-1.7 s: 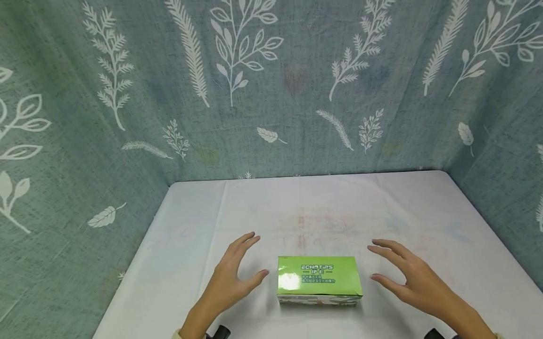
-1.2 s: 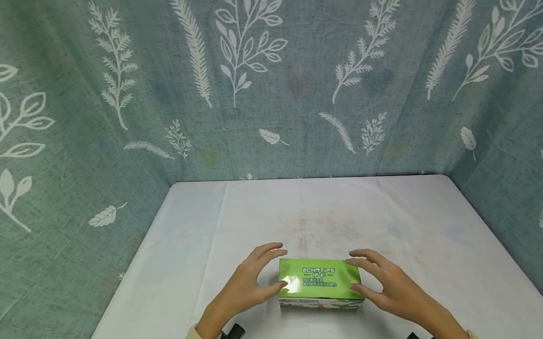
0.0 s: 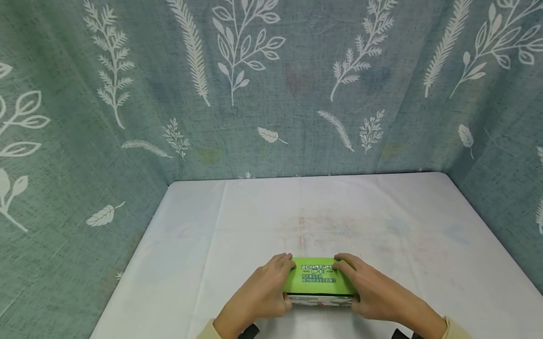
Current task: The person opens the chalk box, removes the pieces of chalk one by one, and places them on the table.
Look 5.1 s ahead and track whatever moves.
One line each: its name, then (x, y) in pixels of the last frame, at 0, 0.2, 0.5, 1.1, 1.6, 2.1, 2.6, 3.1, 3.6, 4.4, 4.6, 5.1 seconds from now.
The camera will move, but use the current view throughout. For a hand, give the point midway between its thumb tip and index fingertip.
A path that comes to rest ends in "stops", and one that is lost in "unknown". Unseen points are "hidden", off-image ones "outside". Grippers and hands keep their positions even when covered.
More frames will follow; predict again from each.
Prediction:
left hand: (279, 280) (278, 279) (282, 281) (285, 277) (284, 278) (284, 274) (275, 265) (281, 263) (287, 262) (261, 261) (271, 265) (285, 270)
right hand: (333, 280) (336, 277) (339, 281) (336, 282) (337, 279) (338, 279) (343, 266) (343, 262) (328, 266) (354, 256) (355, 265) (339, 267)

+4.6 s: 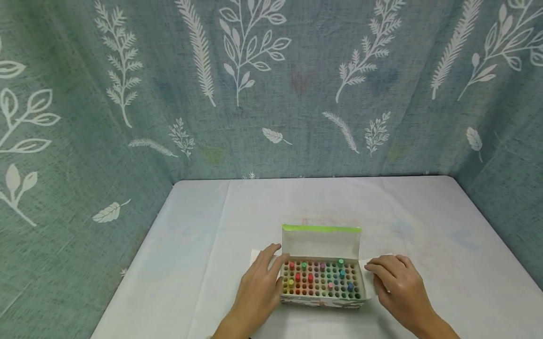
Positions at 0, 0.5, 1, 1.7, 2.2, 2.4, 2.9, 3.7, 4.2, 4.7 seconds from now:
light green chalk stick: (341, 263) (341, 263) (341, 263) (340, 260) (339, 257) (340, 257) (343, 253) (365, 237) (379, 224) (384, 222)
left hand: (274, 265) (288, 271) stops
right hand: (358, 268) (342, 269) (338, 275) (325, 260) (326, 256) (327, 257) (331, 254) (364, 231) (382, 222) (390, 219)

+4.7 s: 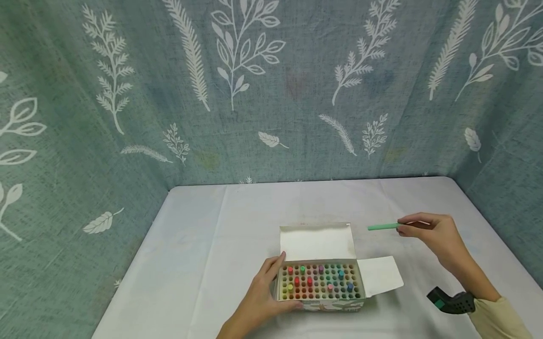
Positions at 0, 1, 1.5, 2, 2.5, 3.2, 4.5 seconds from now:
light green chalk stick: (384, 227) (387, 232) (390, 235) stops
right hand: (389, 223) (390, 228) (392, 231) (393, 233) (391, 228) (379, 228) (349, 258)

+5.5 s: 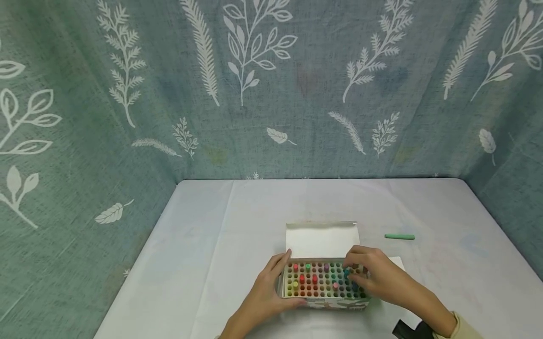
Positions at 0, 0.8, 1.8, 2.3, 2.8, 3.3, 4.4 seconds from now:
teal chalk stick: (347, 273) (347, 272) (352, 268) (361, 257) (371, 246) (385, 237) (398, 238)
right hand: (335, 276) (331, 277) (345, 263) (356, 252) (373, 241) (388, 232) (400, 232)

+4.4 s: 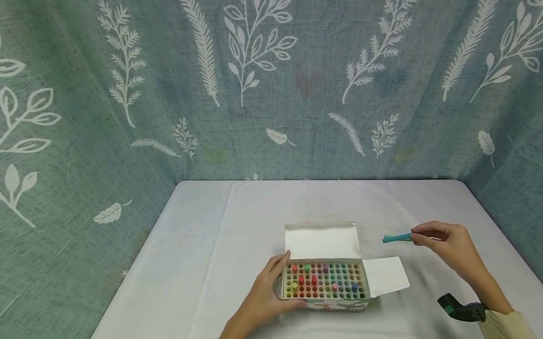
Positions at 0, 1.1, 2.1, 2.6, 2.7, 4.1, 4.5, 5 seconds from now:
teal chalk stick: (398, 238) (401, 245) (400, 244) (400, 247) (401, 247) hidden (405, 248) (405, 248)
right hand: (399, 233) (404, 240) (403, 244) (402, 242) (400, 240) (365, 262) (351, 273) (338, 286)

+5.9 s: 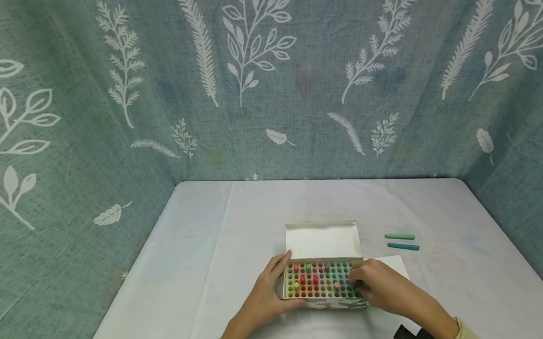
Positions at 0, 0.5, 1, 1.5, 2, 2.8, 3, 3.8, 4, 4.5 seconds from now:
dark blue chalk stick: (356, 285) (358, 281) (363, 273) (377, 252) (392, 245) (404, 248) (404, 250) (411, 260) stops
right hand: (343, 289) (344, 286) (357, 268) (379, 247) (396, 239) (410, 242) (410, 245) (413, 257) stops

